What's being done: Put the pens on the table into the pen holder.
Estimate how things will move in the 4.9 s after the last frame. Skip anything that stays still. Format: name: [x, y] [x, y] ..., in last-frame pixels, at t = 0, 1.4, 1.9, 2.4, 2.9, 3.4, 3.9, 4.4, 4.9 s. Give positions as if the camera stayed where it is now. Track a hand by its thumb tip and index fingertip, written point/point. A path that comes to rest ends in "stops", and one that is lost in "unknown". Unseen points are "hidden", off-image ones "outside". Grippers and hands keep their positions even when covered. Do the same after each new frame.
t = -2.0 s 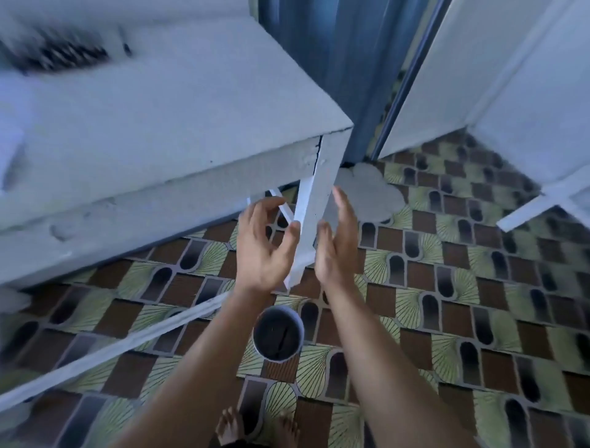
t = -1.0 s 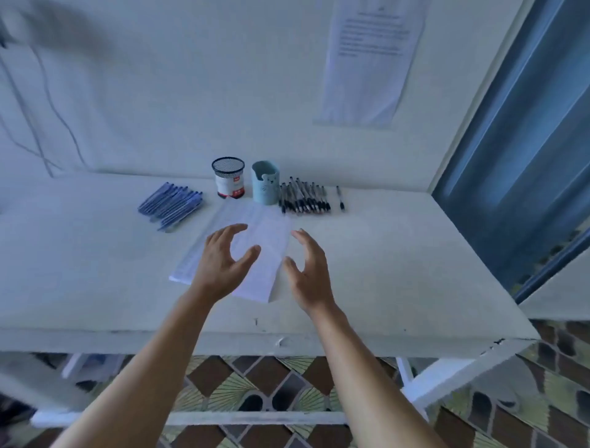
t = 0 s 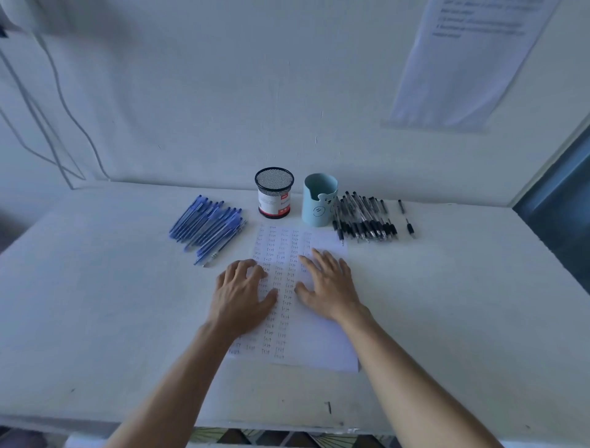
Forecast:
black mesh pen holder: [274, 193] [276, 183] [309, 239] stops
bunch of black pens: hidden hidden hidden hidden [355, 213] [354, 215] [359, 219] [365, 223] [363, 235]
bunch of black pens: hidden hidden hidden hidden [392, 217] [396, 215] [403, 220] [404, 228] [412, 232]
left hand: [277, 288]/[264, 275] [272, 194]/[274, 188] [305, 246]/[307, 240] [330, 243]/[330, 227] [373, 212]/[358, 204] [373, 209]/[344, 203] [384, 216]/[357, 218] [387, 222]/[370, 229] [376, 228]/[370, 235]
right hand: [298, 281]/[301, 252] [327, 272]/[327, 250] [333, 278]/[338, 254] [358, 265]/[353, 245] [413, 219]/[415, 214] [379, 214]/[389, 216] [388, 223]/[401, 222] [386, 225]/[396, 225] [412, 236]/[408, 234]

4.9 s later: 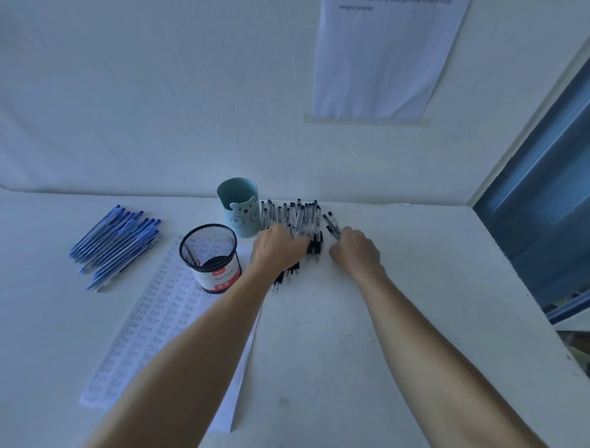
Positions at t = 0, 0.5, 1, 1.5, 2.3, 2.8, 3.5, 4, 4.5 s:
bunch of black pens: [285, 248] [283, 235] [265, 261] [171, 207] [194, 244] stops
bunch of black pens: [343, 242] [335, 236] [327, 265] [261, 218] [228, 240] stops
bunch of black pens: hidden hidden hidden hidden hidden hidden [287, 232] [287, 238] [286, 245]
bunch of black pens: hidden hidden hidden hidden hidden hidden [329, 230] [339, 240] [347, 259]
left hand: [299, 240]/[287, 250] [301, 226]/[291, 235] [281, 254]/[270, 253] [178, 184]/[172, 189] [186, 218]/[179, 204] [284, 227]/[292, 213] [297, 230]/[283, 227] [298, 235]/[290, 231] [294, 234]/[280, 231]
right hand: [345, 246]/[344, 242] [315, 229]/[327, 257] [307, 250]/[313, 279] [256, 187]/[245, 220] [230, 221]/[227, 213] [317, 222]/[312, 218] [313, 231]/[329, 226] [337, 239]/[341, 233] [343, 252]/[344, 253]

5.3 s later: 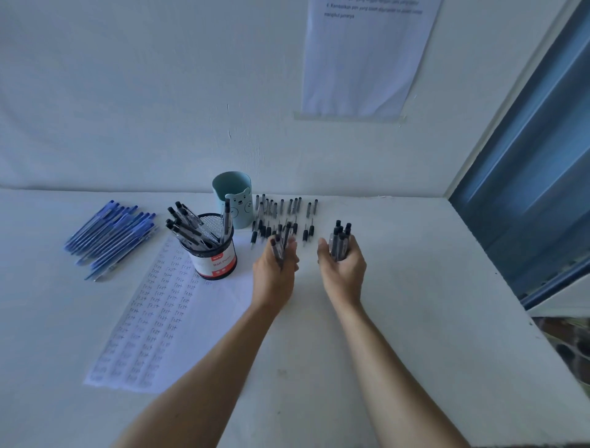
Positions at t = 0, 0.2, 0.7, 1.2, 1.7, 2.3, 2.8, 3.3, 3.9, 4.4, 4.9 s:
bunch of black pens: [280, 249] [269, 234] [166, 185] [191, 213] [198, 225] [195, 226] [193, 229] [192, 228] hidden hidden hidden
bunch of black pens: [339, 245] [329, 236] [248, 198] [227, 206] [211, 213] [220, 225] [220, 225] [220, 225] hidden hidden hidden
left hand: [291, 242]/[291, 250] [285, 222]/[281, 231] [166, 171]/[174, 177] [193, 210]/[188, 208] [173, 195]/[197, 187] [210, 187]/[215, 165] [196, 202]/[198, 204] [197, 200]/[197, 188] [228, 218]/[236, 201] [227, 220]/[230, 207] [228, 231]/[208, 199]
right hand: [322, 241]/[332, 250] [307, 228]/[316, 241] [239, 174]/[217, 194] [205, 193]/[210, 205] [225, 182]/[201, 188] [227, 199]/[211, 197] [233, 199]/[218, 196] [231, 231]/[221, 215] [205, 274]/[220, 242] [202, 273]/[219, 243] [207, 275]/[220, 242]

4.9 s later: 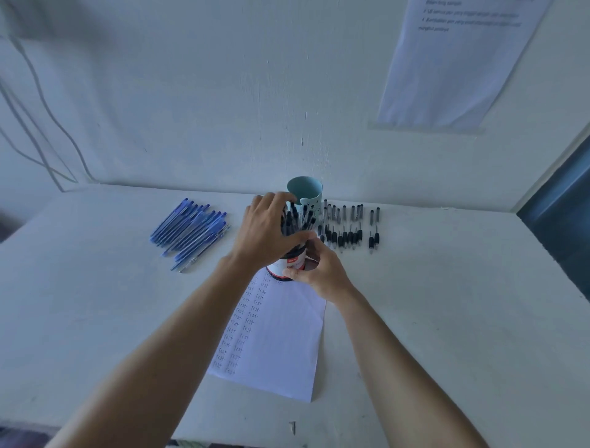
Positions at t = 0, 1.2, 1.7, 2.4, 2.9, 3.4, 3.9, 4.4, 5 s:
bunch of black pens: [330, 224] [330, 224] [332, 223] [334, 232] [338, 235] [339, 224] [355, 235] [354, 240] [337, 210]
bunch of black pens: [363, 227] [363, 227] [361, 227] [360, 230] [375, 230] [386, 237] [414, 243] [418, 251] [400, 220]
left hand: [316, 234]/[291, 202] [341, 229]/[339, 217] [340, 225]/[323, 216] [343, 237]/[324, 232] [342, 243]/[338, 239] [346, 234]/[335, 237] [374, 246]/[360, 239] [367, 241]/[364, 234] [352, 205]/[345, 220]
right hand: [285, 274]/[294, 244] [374, 224]/[383, 224] [351, 224]/[373, 213] [349, 227]/[374, 211] [380, 234]/[382, 221] [376, 239]/[384, 241] [397, 235]/[406, 243] [399, 237]/[405, 250] [384, 202]/[389, 225]

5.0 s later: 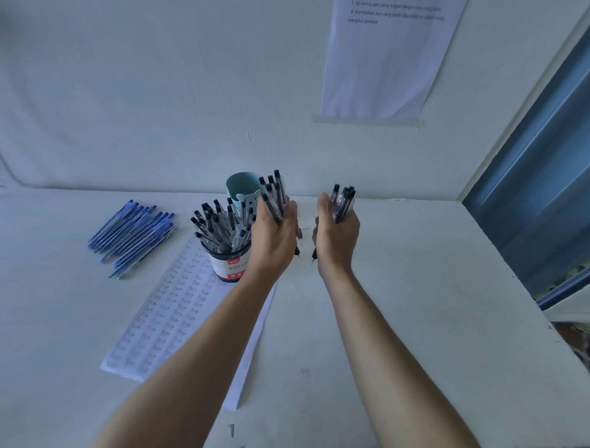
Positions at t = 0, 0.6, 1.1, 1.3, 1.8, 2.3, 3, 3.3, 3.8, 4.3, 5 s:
bunch of black pens: [277, 206] [188, 196] [218, 210] [218, 212] [218, 218] [221, 220] [218, 216] [222, 216] [217, 217] [221, 217] hidden
bunch of black pens: [336, 213] [265, 179] [251, 197] [242, 200] [233, 209] [238, 211] [234, 209] [240, 208] [239, 208] [237, 205] hidden
left hand: [289, 200]/[286, 215] [191, 183]/[211, 180] [224, 210]/[216, 201] [229, 219]/[221, 202] [208, 187]/[221, 183] [241, 214]/[232, 174] [250, 225]/[225, 164] [248, 236]/[213, 187] [240, 225]/[209, 193] [255, 226]/[208, 199] [225, 193]/[234, 158]
right hand: [319, 195]/[326, 219] [258, 155]/[240, 182] [231, 180]/[233, 202] [223, 187]/[220, 190] [251, 167]/[225, 178] [256, 210]/[240, 201] [218, 264]/[237, 231] [220, 264]/[238, 235] [221, 263]/[237, 232] [225, 265]/[239, 239] [220, 265]/[239, 232]

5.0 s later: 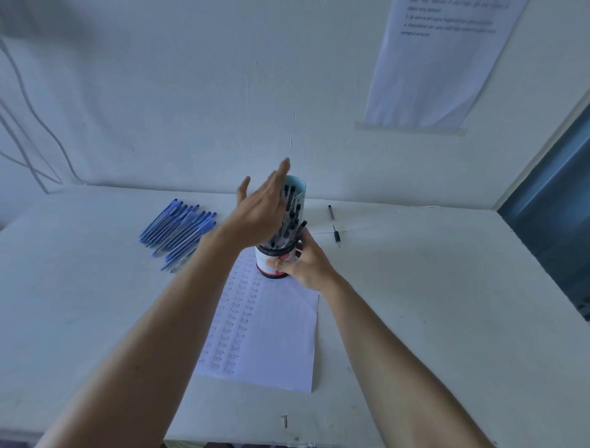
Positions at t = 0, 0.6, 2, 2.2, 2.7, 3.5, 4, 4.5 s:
single black pen: [334, 225] [334, 225] [334, 225] [334, 225] [334, 225] [334, 225] [328, 230] [321, 211]
left hand: [279, 195]/[288, 161] [294, 212]/[259, 209] [297, 226]/[290, 191] [303, 225]/[285, 204] [302, 210]/[268, 196] [244, 264]/[240, 248] stops
right hand: [267, 263]/[283, 232] [268, 263]/[283, 235] [269, 263]/[283, 232] [271, 267]/[282, 237] [271, 267]/[282, 233] [326, 239]/[329, 226] [339, 242]/[337, 236] [332, 214]/[357, 176]

